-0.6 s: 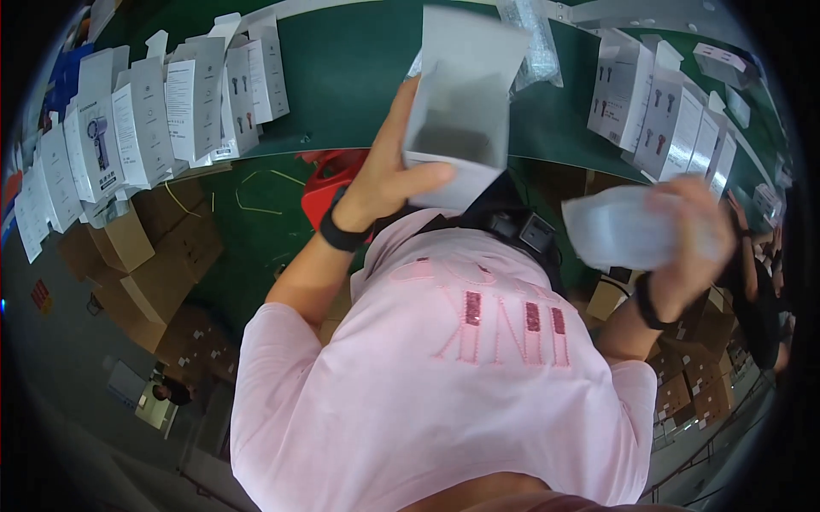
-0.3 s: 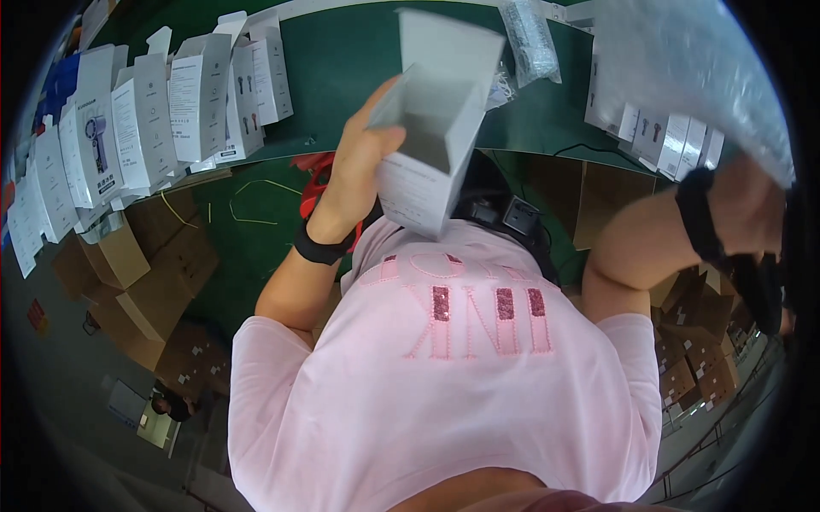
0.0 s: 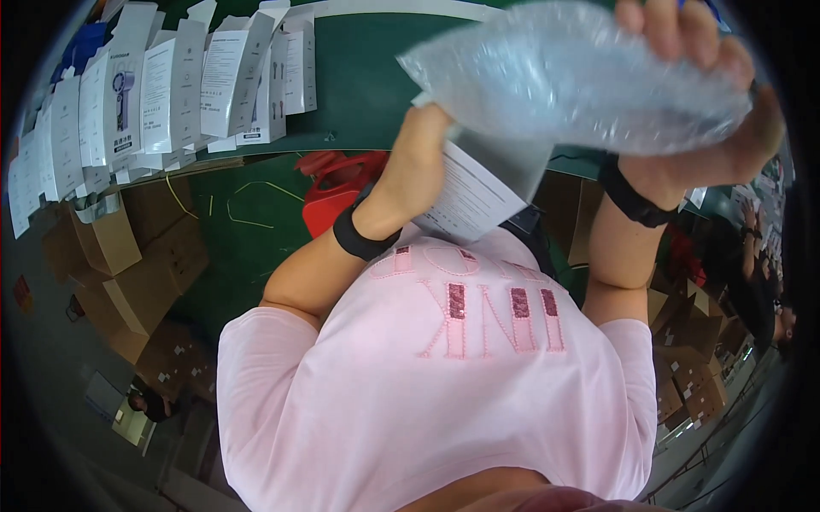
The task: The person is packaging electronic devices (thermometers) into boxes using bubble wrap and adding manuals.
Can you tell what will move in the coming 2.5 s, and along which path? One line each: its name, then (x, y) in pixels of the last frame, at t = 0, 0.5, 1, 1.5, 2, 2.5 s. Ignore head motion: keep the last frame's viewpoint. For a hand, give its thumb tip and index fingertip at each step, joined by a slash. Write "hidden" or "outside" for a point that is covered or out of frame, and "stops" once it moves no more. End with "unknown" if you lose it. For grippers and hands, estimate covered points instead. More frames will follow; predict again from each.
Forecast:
open white product box: (480, 186) (492, 164) (341, 144) (522, 160) (521, 181) (515, 164)
bubble-wrapped device: (577, 79) (490, 153) (335, 122) hidden hidden hidden
small plastic bag with blue accessory: (505, 98) (505, 98) (494, 104) (579, 126) (551, 160) (555, 119)
left hand: (451, 108)/(476, 117) (442, 131)/(476, 110) (288, 132)/(315, 115) (494, 84)/(500, 78) (507, 99)/(525, 125) (492, 84)/(508, 93)

